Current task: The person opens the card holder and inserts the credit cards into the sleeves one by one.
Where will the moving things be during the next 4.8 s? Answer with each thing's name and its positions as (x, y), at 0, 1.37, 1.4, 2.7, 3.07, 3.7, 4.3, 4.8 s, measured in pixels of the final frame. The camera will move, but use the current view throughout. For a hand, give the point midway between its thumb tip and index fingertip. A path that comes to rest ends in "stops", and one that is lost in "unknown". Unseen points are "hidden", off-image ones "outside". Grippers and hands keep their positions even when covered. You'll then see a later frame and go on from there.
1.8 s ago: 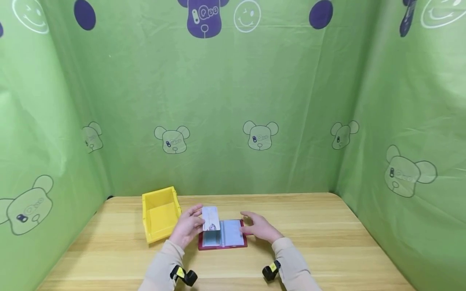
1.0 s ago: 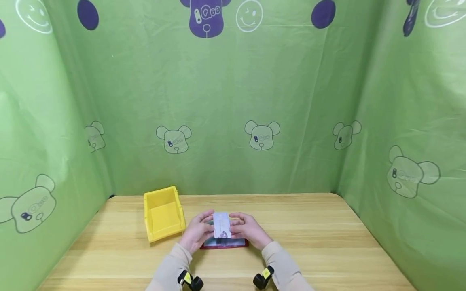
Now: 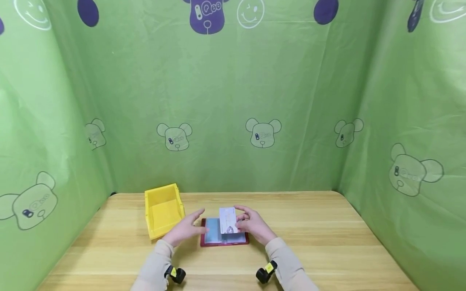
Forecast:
white credit card: (228, 220) (231, 228) (231, 227) (223, 229) (220, 230) (216, 230) stops
left hand: (219, 217) (218, 231) (218, 231) unknown
right hand: (246, 215) (248, 221) (248, 221) (242, 223) (240, 222) (236, 223) (249, 216) (255, 228)

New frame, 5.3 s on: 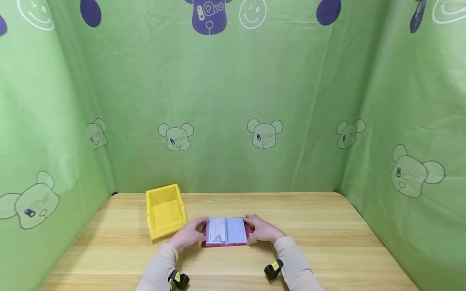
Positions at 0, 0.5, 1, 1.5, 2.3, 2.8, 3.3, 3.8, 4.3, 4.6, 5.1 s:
red card holder: (226, 232) (227, 230) (231, 228) (235, 228) stops
left hand: (219, 226) (216, 214) (227, 210) (241, 221) (242, 227) stops

